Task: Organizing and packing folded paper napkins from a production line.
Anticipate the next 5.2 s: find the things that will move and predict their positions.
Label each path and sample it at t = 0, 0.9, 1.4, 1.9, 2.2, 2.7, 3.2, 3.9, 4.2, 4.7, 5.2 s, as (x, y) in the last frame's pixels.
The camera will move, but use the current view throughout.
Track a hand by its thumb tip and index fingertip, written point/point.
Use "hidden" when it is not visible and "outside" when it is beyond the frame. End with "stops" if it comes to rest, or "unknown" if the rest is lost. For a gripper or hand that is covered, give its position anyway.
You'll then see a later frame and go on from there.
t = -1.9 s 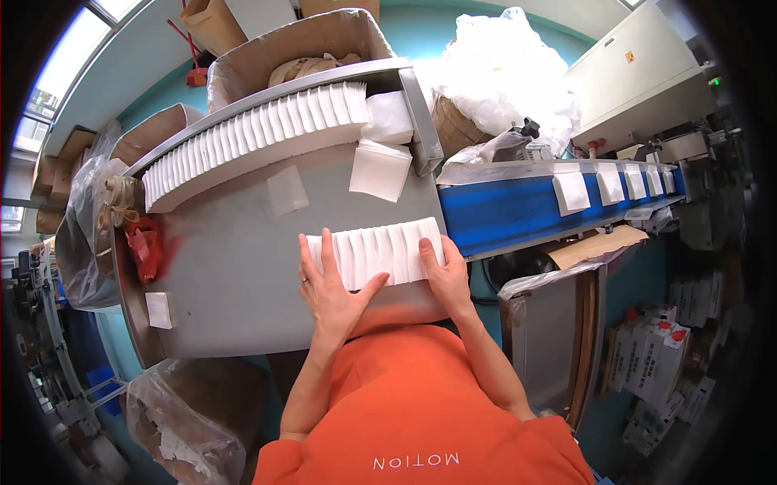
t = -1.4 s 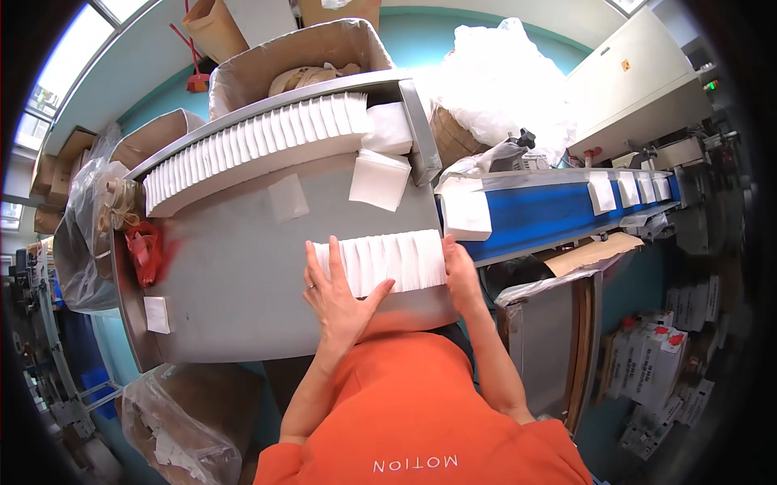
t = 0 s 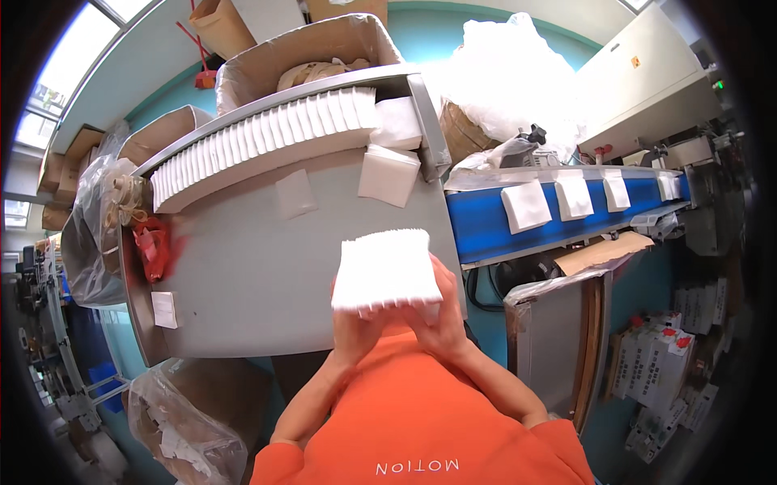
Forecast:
row of folded white napkins: (386, 272) (395, 266) (400, 259) (401, 260) (399, 258) (400, 259) (408, 262) (409, 264) (415, 260) (411, 254) hidden
small bundle of folded napkins: hidden hidden hidden hidden hidden hidden hidden hidden (431, 257) (473, 228) (552, 204)
left hand: (390, 313)/(373, 281) (418, 285)/(354, 239) (423, 277)/(370, 228) (422, 279)/(370, 228) (419, 276)/(371, 225) (418, 275)/(371, 227) (422, 277)/(374, 235) (424, 282)/(384, 239) (422, 277)/(399, 243) (416, 273)/(403, 244) (322, 209)/(303, 194)
right hand: (405, 305)/(427, 261) (434, 254)/(420, 255) (436, 246)/(419, 252) (426, 254)/(417, 258) (434, 264)/(432, 255) (432, 262)/(420, 260) (427, 261)/(420, 259) (443, 265)/(437, 261) (422, 261)/(422, 251) (472, 243)/(459, 244) (487, 243)/(504, 236)

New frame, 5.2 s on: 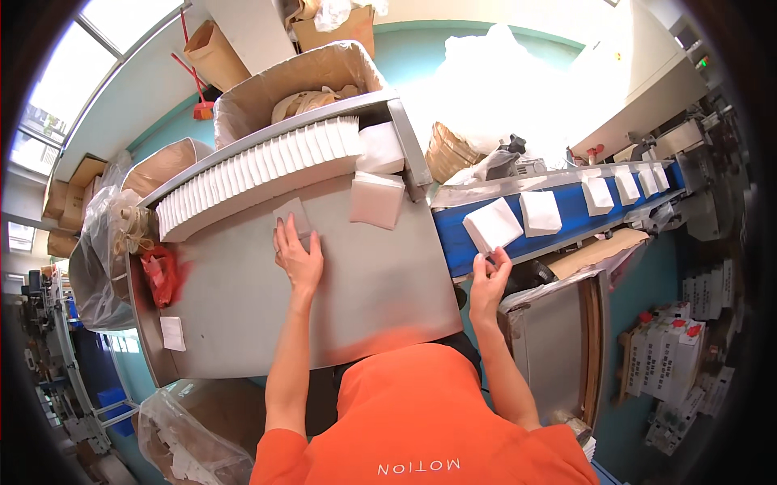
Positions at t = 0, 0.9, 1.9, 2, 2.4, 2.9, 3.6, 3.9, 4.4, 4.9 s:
loose stack of white napkins: (376, 199) (381, 259) (424, 254) (425, 255) (434, 253) (353, 250) (291, 266) (292, 271) (306, 276) (327, 284)
crumpled white napkin: hidden hidden hidden hidden (381, 279) (370, 304) (332, 327) (324, 329) (318, 332) (332, 336)
left hand: (320, 234)/(302, 221) (381, 263)/(373, 257) (411, 280)/(406, 269) (413, 278)/(408, 269) (377, 287)/(371, 285) (363, 265)/(363, 259) (298, 289)/(316, 276) (290, 289)/(311, 278) (298, 297)/(314, 302) (320, 301)/(343, 298)
right hand: (479, 256)/(496, 249) (387, 265)/(386, 239) (443, 254)/(421, 234) (448, 260)/(422, 240) (450, 260)/(424, 242) (373, 239)/(383, 221) (388, 158)/(407, 159) (385, 163)/(411, 161) (386, 162)/(398, 160) (388, 158)/(391, 150)

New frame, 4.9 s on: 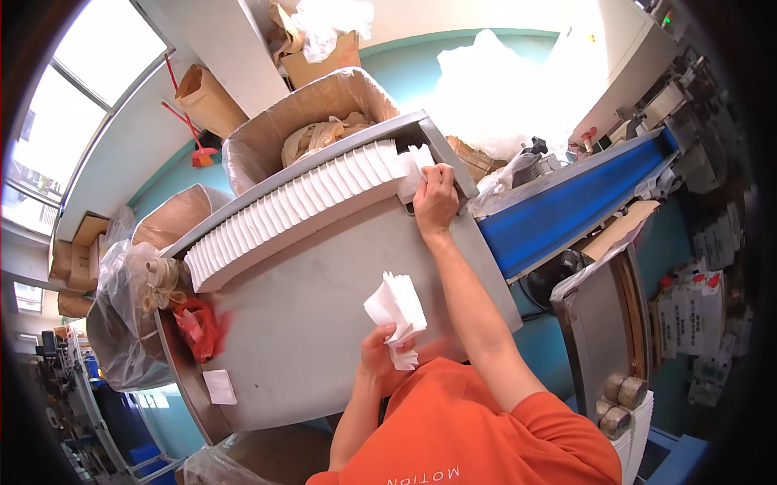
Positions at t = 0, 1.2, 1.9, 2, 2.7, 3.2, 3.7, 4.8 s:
loose stack of white napkins: (397, 307) (451, 285) (464, 292) (469, 298) (472, 303) (458, 307) (465, 297) hidden
crumpled white napkin: (404, 358) hidden hidden hidden hidden hidden hidden outside
left hand: (387, 326)/(407, 319) (447, 297)/(444, 269) (445, 300)/(470, 282) (449, 304)/(474, 286) (449, 314)/(467, 290) (442, 318)/(456, 293) (458, 306)/(461, 287) outside
right hand: (424, 176)/(427, 168) (457, 294)/(462, 263) (488, 318)/(490, 279) (493, 323)/(492, 285) (492, 323)/(495, 306) (477, 322)/(482, 308) (482, 299)/(487, 270) (441, 326)/(439, 321)

